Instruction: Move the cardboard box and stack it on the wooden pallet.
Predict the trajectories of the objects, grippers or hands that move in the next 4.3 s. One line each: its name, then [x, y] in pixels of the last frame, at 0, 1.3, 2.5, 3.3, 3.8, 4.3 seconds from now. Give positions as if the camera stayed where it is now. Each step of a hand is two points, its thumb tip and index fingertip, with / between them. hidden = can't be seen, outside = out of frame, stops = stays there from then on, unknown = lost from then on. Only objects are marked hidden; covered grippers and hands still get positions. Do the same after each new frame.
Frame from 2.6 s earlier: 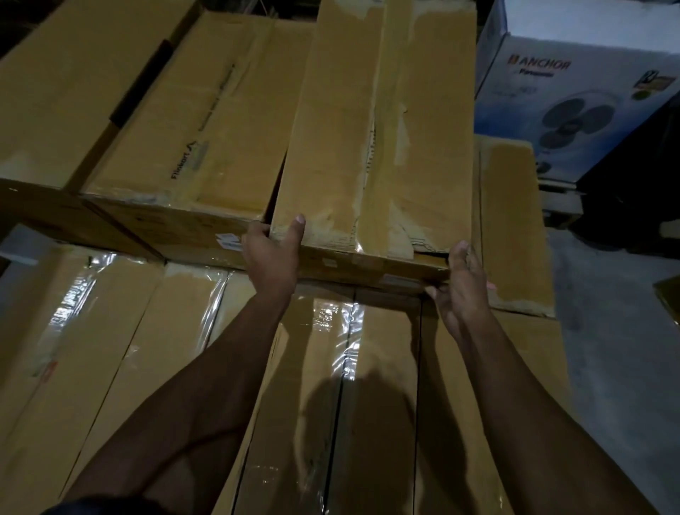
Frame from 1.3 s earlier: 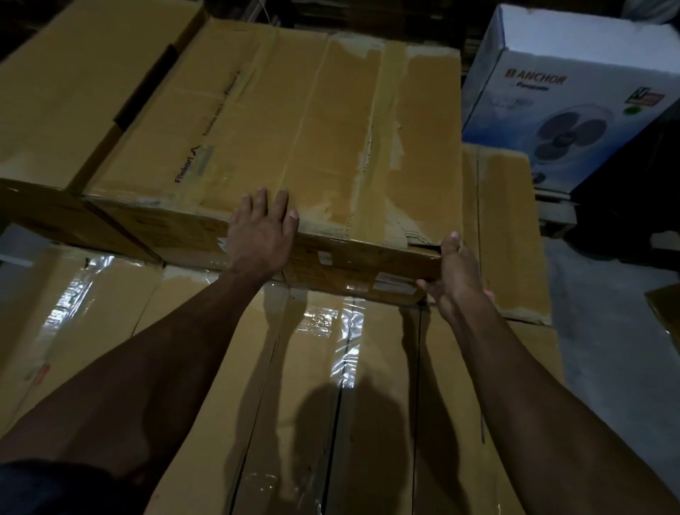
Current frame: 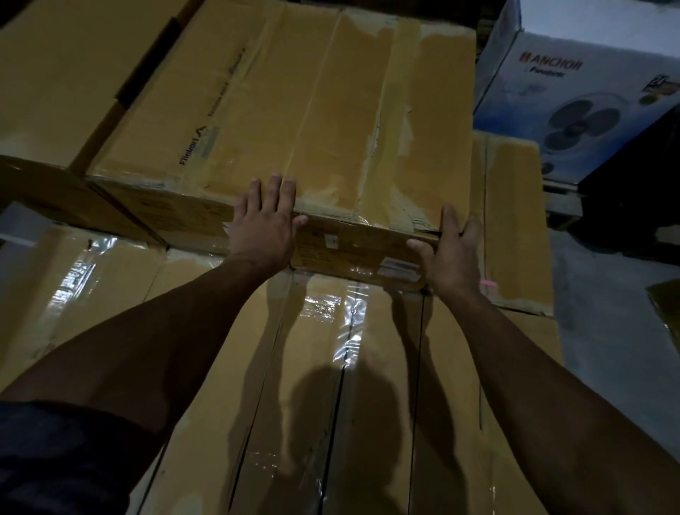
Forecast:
brown cardboard box with torn corner: [382, 143] [401, 174] stops

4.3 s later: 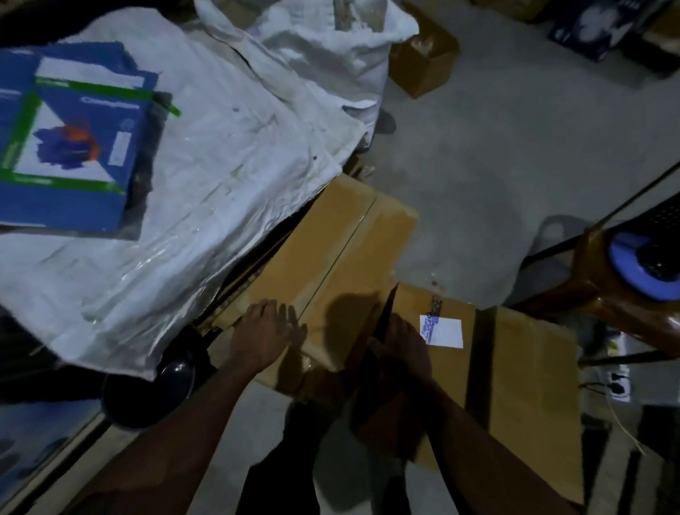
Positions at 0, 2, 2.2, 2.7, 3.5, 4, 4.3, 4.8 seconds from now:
brown cardboard box with marker writing: [324, 276] [344, 423] outside outside outside outside hidden outside
left hand: [290, 318]/[275, 307] outside outside outside unknown
right hand: [368, 339]/[386, 315] [411, 463]/[449, 378] outside/[460, 449] outside unknown

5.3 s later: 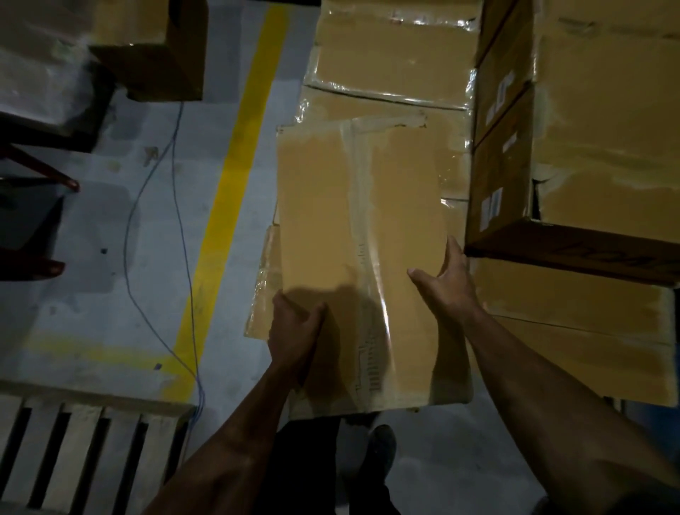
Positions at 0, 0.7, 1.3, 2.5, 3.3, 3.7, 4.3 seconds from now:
brown cardboard box with marker writing: [367, 265] [379, 308] [359, 265] [392, 286] [600, 409] [642, 390] outside
left hand: [322, 300]/[287, 287] [332, 324]/[304, 280] [361, 209]/[342, 154] [365, 175]/[335, 128] [449, 300]/[384, 287] [475, 308]/[416, 305] [552, 329]/[488, 335]
right hand: [406, 268]/[441, 235] [423, 415]/[459, 398] [374, 365]/[418, 395] [428, 394]/[495, 432] outside outside outside

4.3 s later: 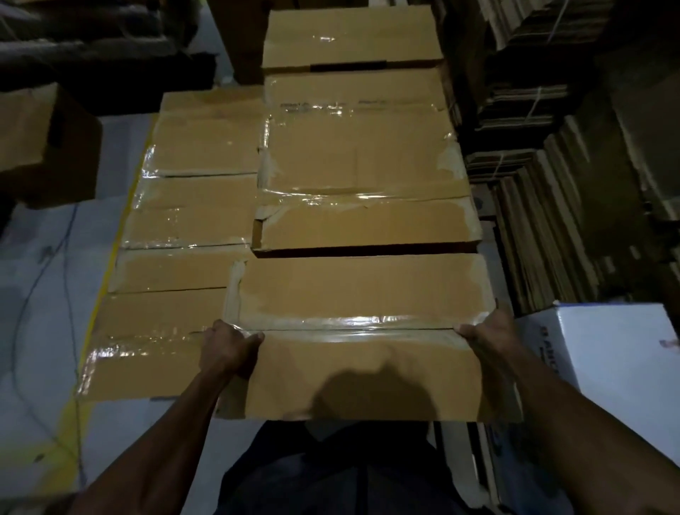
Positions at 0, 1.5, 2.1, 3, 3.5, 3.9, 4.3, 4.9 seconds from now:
brown cardboard box with marker writing: [363, 334] [379, 316] [372, 333] [371, 334] [372, 337] [367, 365] stops
left hand: [262, 333]/[234, 349] [276, 329]/[249, 319] [272, 372]/[250, 361] [269, 372]/[251, 367] [272, 381]/[249, 373] [236, 446]/[206, 422] outside outside
right hand: [452, 334]/[482, 315] [457, 312]/[490, 291] [466, 351]/[500, 335] [467, 353]/[506, 339] [461, 363]/[487, 344] [357, 418]/[371, 386] [218, 502]/[228, 451] [37, 508]/[52, 470]

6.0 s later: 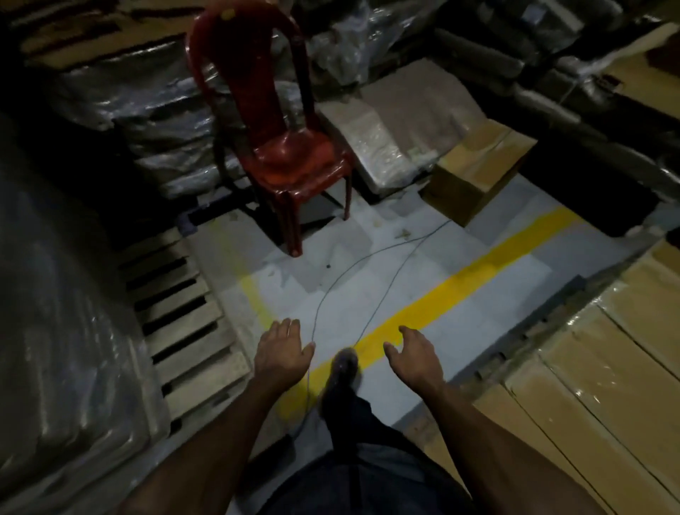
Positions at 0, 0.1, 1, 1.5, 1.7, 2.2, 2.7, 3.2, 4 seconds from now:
brown cardboard box with clear tape: [478, 170] [478, 170] [478, 170] [478, 170] [478, 170] [478, 170] [479, 166] [485, 166] [559, 151]
left hand: [313, 338]/[295, 316] [323, 296]/[308, 277] [434, 121]/[428, 118] [485, 90]/[476, 88] [498, 80]/[487, 78] [489, 109]/[480, 113] [468, 151]/[461, 147] [473, 152]/[468, 142] [559, 106]/[561, 104]
right hand: [386, 341]/[403, 326] [387, 309]/[403, 298] [474, 136]/[497, 133] [514, 110]/[535, 108] [531, 101]/[549, 100] [522, 125]/[533, 144] [492, 164]/[511, 176] [493, 167]/[511, 176] [560, 137]/[581, 155]

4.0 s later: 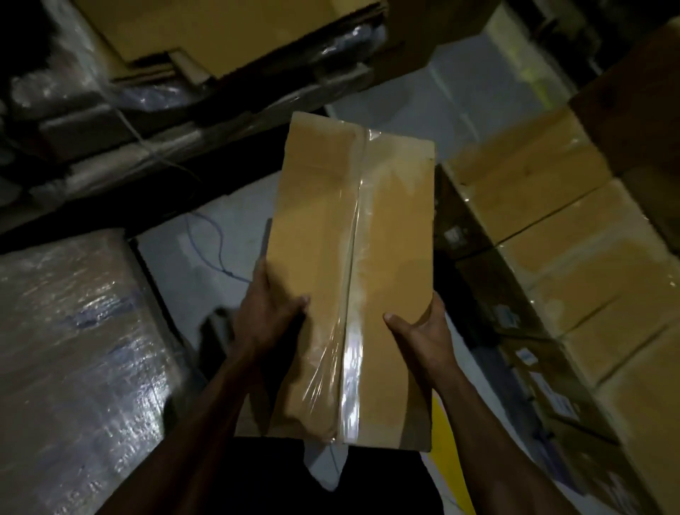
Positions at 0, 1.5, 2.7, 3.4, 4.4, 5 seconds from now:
brown cardboard box with clear tape: [353, 276] [597, 131] [583, 131] [578, 133] [583, 132] [600, 118]
left hand: [314, 295]/[275, 258] [593, 76]/[591, 13] [599, 76]/[590, 45] [596, 82]/[577, 60] [578, 91]/[571, 63] [511, 124]/[521, 88]
right hand: [385, 315]/[422, 287] [665, 143]/outside [634, 136]/[676, 153] [622, 142]/[662, 158] [621, 144]/[656, 161] [552, 172]/[595, 188]

